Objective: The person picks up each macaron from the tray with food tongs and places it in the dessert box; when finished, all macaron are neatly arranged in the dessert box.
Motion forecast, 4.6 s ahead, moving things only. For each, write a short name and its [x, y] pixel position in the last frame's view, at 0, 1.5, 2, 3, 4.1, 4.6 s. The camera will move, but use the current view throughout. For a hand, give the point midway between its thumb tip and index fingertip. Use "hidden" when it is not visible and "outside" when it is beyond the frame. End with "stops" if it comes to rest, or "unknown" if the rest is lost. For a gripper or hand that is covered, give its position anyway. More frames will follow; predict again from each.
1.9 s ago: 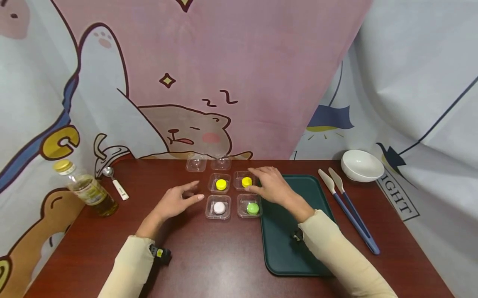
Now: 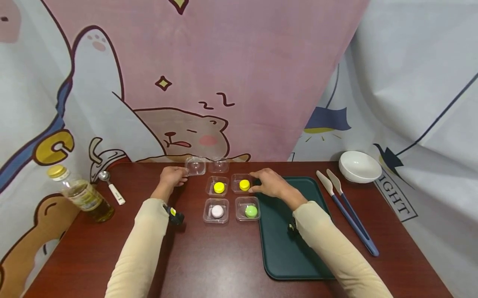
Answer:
clear plastic dessert box lid: [196, 166] [237, 162] [246, 164] [251, 163] [248, 170] [245, 177]
left hand: [192, 171] [232, 164] [244, 167] [251, 168] [250, 169] [246, 176]
right hand: [254, 183] [255, 169] [258, 160] [261, 160] [260, 170] [256, 176]

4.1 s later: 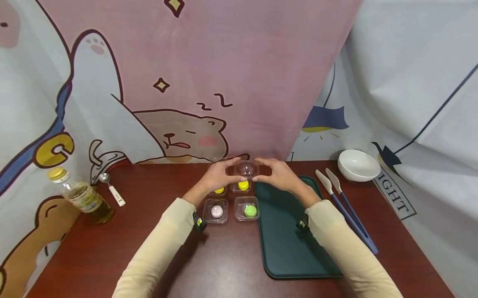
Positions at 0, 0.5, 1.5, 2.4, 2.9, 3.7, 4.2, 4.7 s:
clear plastic dessert box lid: [246, 170] [243, 177] [243, 181] stops
left hand: [248, 169] [245, 176] [243, 181] [243, 182] [242, 183] [243, 183] [239, 176] [211, 158]
right hand: [258, 169] [255, 176] [252, 182] [252, 182] [251, 182] [252, 183] [252, 182] [236, 181]

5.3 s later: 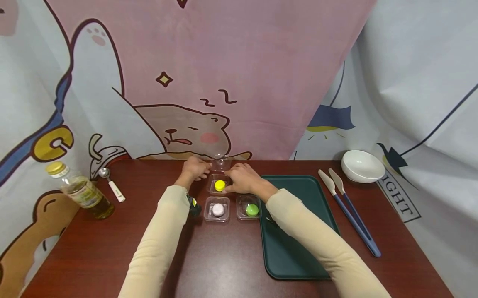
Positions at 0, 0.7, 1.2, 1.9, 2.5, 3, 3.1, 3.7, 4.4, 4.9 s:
clear plastic dessert box lid: [220, 164] [219, 164] [209, 156] [212, 155] [221, 159] [225, 157] [225, 157] [224, 161] [219, 168] [219, 174]
left hand: [215, 166] [214, 167] [204, 163] [207, 163] [216, 163] [222, 158] [222, 158] [221, 159] [218, 166] [216, 172]
right hand: [228, 183] [227, 185] [228, 184] [229, 172] [234, 155] [237, 152] [237, 154] [236, 160] [231, 168] [231, 173]

